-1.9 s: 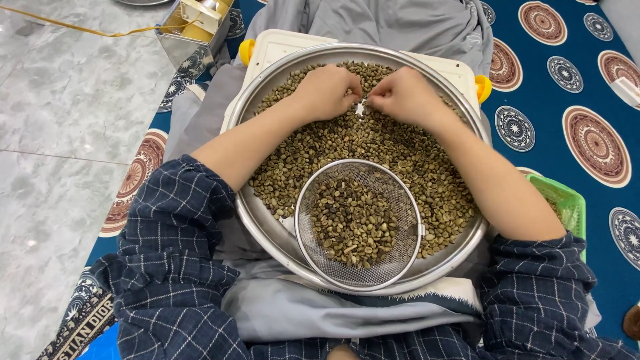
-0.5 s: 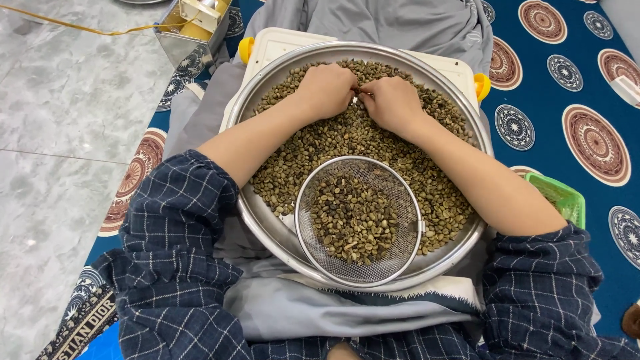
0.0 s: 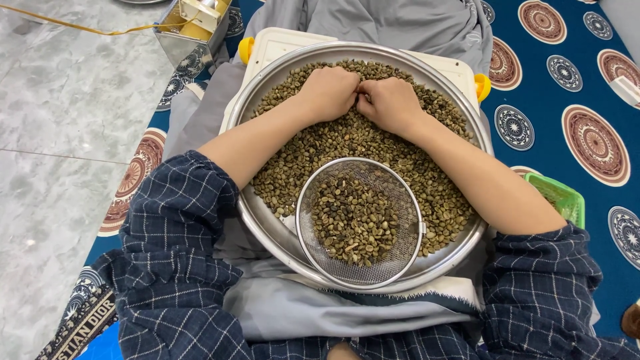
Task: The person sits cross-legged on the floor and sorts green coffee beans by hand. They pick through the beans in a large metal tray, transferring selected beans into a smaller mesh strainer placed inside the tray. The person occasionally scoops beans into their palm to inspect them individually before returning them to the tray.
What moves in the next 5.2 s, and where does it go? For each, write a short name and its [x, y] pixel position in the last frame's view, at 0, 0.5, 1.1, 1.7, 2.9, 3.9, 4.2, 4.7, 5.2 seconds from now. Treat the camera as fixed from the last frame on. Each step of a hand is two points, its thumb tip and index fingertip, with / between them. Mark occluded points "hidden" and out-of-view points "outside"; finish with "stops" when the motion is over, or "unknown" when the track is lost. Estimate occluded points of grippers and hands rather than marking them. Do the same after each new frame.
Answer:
left hand: [350, 93]/[345, 90] [339, 65]/[343, 75] [338, 90]/[343, 91] [342, 92]/[336, 94] [350, 105]/[348, 100] [351, 71]/[350, 74] [345, 41]/[324, 72] [344, 87]/[339, 89] [336, 97]/[341, 96]
right hand: [361, 99]/[364, 94] [404, 61]/[395, 65] [364, 99]/[361, 93] [392, 62]/[395, 69] [398, 59]/[397, 67] [377, 75]/[369, 82] [396, 63]/[401, 74] [357, 100]/[365, 100] [398, 66]/[393, 66]

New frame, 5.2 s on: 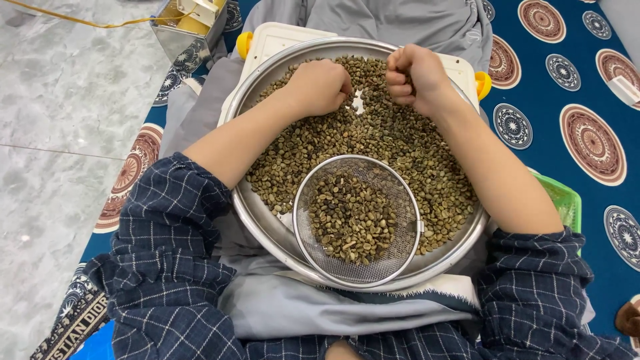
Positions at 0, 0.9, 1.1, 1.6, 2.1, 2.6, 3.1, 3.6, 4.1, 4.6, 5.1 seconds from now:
left hand: [337, 94]/[342, 94] [345, 88]/[342, 88] [346, 89]/[345, 88] [342, 56]/[340, 65] [336, 92]/[344, 95] [346, 91]/[343, 93] [328, 55]/[331, 60] [337, 94]/[339, 95] [341, 94]/[339, 91] [336, 40]/[325, 64] [347, 52]/[340, 80]
right hand: [400, 64]/[395, 64] [360, 95]/[364, 85] [360, 95]/[367, 85] [394, 61]/[390, 69] [359, 95]/[359, 100] [361, 90]/[355, 94] [381, 66]/[380, 80] [357, 102]/[363, 100] [402, 59]/[397, 65] [361, 114]/[359, 111] [369, 75]/[367, 92]

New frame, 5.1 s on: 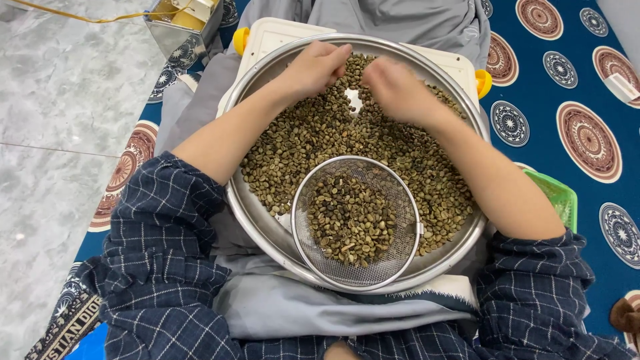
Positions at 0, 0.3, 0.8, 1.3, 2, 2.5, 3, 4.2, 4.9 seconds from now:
left hand: [347, 47]/[339, 77] [366, 102]/[371, 100] [356, 105]/[359, 105] [354, 100]/[353, 102] [352, 101]/[354, 105] [350, 100]/[350, 100] [362, 108]/[364, 112] [362, 112]/[352, 108] [387, 87]/[389, 88]
right hand: [369, 71]/[367, 89] [407, 41]/[406, 57] [381, 87]/[396, 109] [373, 109]/[386, 106] [379, 86]/[378, 102] [376, 104]/[381, 95] [417, 67]/[414, 68] [477, 27]/[404, 100] [392, 99]/[411, 101]

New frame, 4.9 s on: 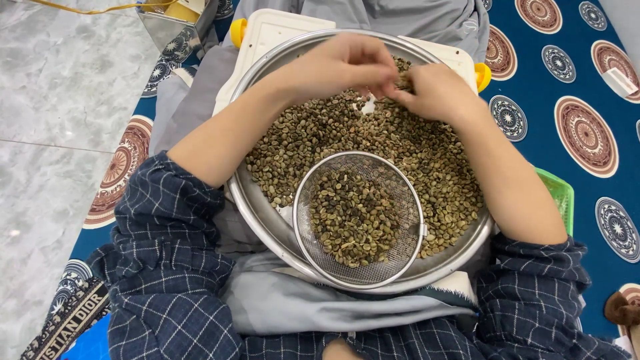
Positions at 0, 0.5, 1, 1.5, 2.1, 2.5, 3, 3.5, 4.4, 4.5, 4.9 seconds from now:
left hand: [390, 81]/[393, 82] [341, 91]/[341, 109] [336, 84]/[348, 92] [370, 51]/[368, 89] [347, 45]/[350, 72] [337, 49]/[343, 75] [365, 55]/[354, 86] [409, 194]/[409, 233] [264, 86]/[310, 83] [255, 104]/[299, 96] [255, 120]/[297, 103]
right hand: [394, 93]/[412, 96] [395, 93]/[392, 89] [391, 96]/[394, 95] [373, 71]/[361, 59] [386, 101]/[386, 100] [379, 97]/[377, 98] [357, 77]/[348, 71] [374, 68]/[391, 46] [357, 58]/[367, 87] [353, 46]/[357, 78] [245, 104]/[271, 116]

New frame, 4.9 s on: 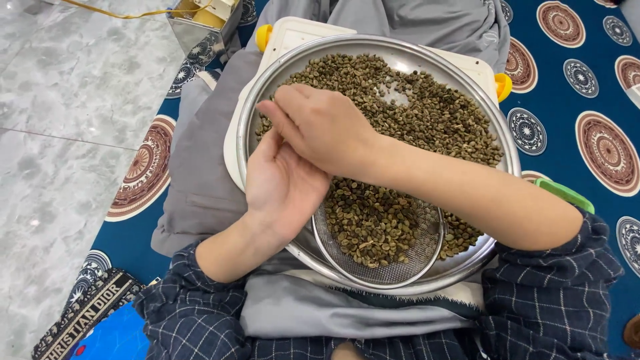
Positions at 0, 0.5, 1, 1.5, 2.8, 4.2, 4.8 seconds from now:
round metal mesh strainer: [377, 220] [377, 220] [377, 220] [387, 204] [400, 103] stops
handful of green coffee beans: hidden hidden [288, 150] [301, 161] [314, 182] [312, 176] [310, 176]
left hand: [272, 122]/[313, 107] [261, 124]/[287, 113] [274, 128]/[295, 110] [286, 141]/[311, 120] [278, 153]/[327, 139] [277, 151]/[325, 136] [275, 150]/[321, 133]
right hand: [266, 106]/[290, 118] [245, 126]/[275, 123] [328, 105]/[325, 119] [400, 150]/[398, 159] [348, 169]/[321, 160] [336, 205]/[319, 186] [347, 182]/[333, 176]

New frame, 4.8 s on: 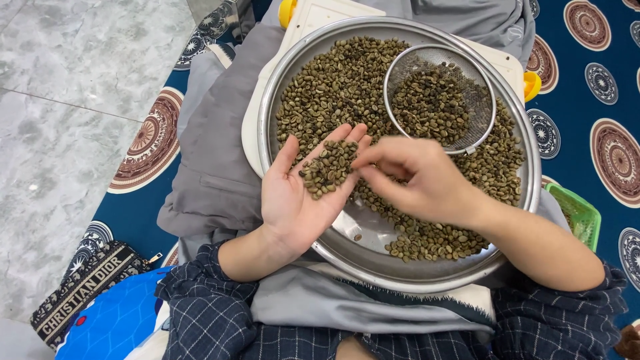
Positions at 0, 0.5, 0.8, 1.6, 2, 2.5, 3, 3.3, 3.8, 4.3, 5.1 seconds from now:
left hand: [294, 136]/[345, 122] [296, 138]/[351, 129] [300, 138]/[352, 129] [301, 138]/[358, 132] [303, 137]/[360, 133] [306, 141]/[360, 134] [306, 139]/[361, 134] [306, 141]/[359, 134] [311, 142]/[363, 138] stops
right hand: [370, 177]/[356, 169] [362, 182]/[355, 169] [383, 165]/[375, 168] [356, 190]/[343, 172] [396, 156]/[382, 159] [348, 187]/[342, 175] [368, 184]/[340, 183] [353, 198]/[330, 176] [373, 167]/[367, 170] [352, 195]/[329, 174] [351, 196]/[334, 184]

